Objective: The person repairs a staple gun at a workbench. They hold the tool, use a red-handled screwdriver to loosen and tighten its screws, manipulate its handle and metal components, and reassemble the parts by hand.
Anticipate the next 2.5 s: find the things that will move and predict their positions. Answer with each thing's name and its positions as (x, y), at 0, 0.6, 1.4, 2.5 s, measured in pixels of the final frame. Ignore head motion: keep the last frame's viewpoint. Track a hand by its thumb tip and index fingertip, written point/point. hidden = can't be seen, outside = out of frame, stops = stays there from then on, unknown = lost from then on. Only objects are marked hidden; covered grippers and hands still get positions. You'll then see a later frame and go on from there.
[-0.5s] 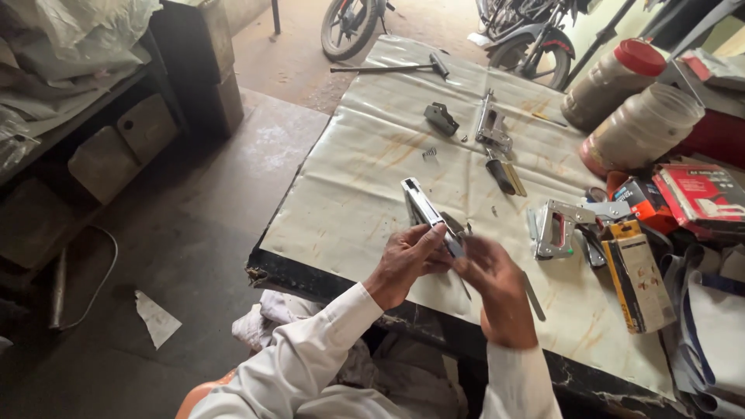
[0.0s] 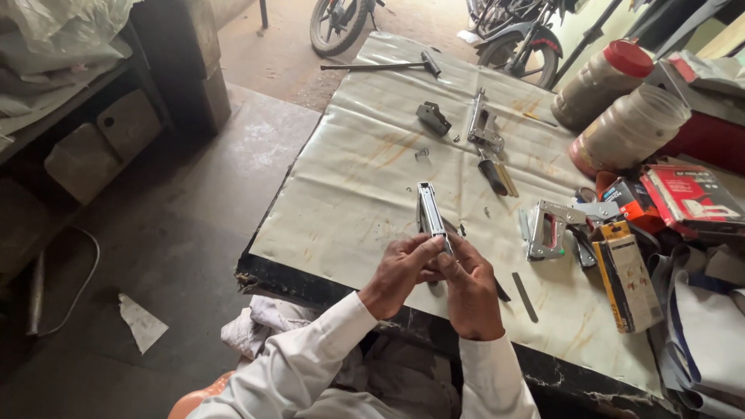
silver staple gun with black handle: (433, 220) (445, 234) (534, 372) (640, 394)
left hand: (436, 238)/(449, 243) (415, 245)/(444, 257) (430, 316)/(447, 305) (379, 274)/(384, 253)
right hand: (446, 256)/(433, 232) (483, 254)/(456, 248) (541, 393)/(523, 367) (638, 386)/(635, 393)

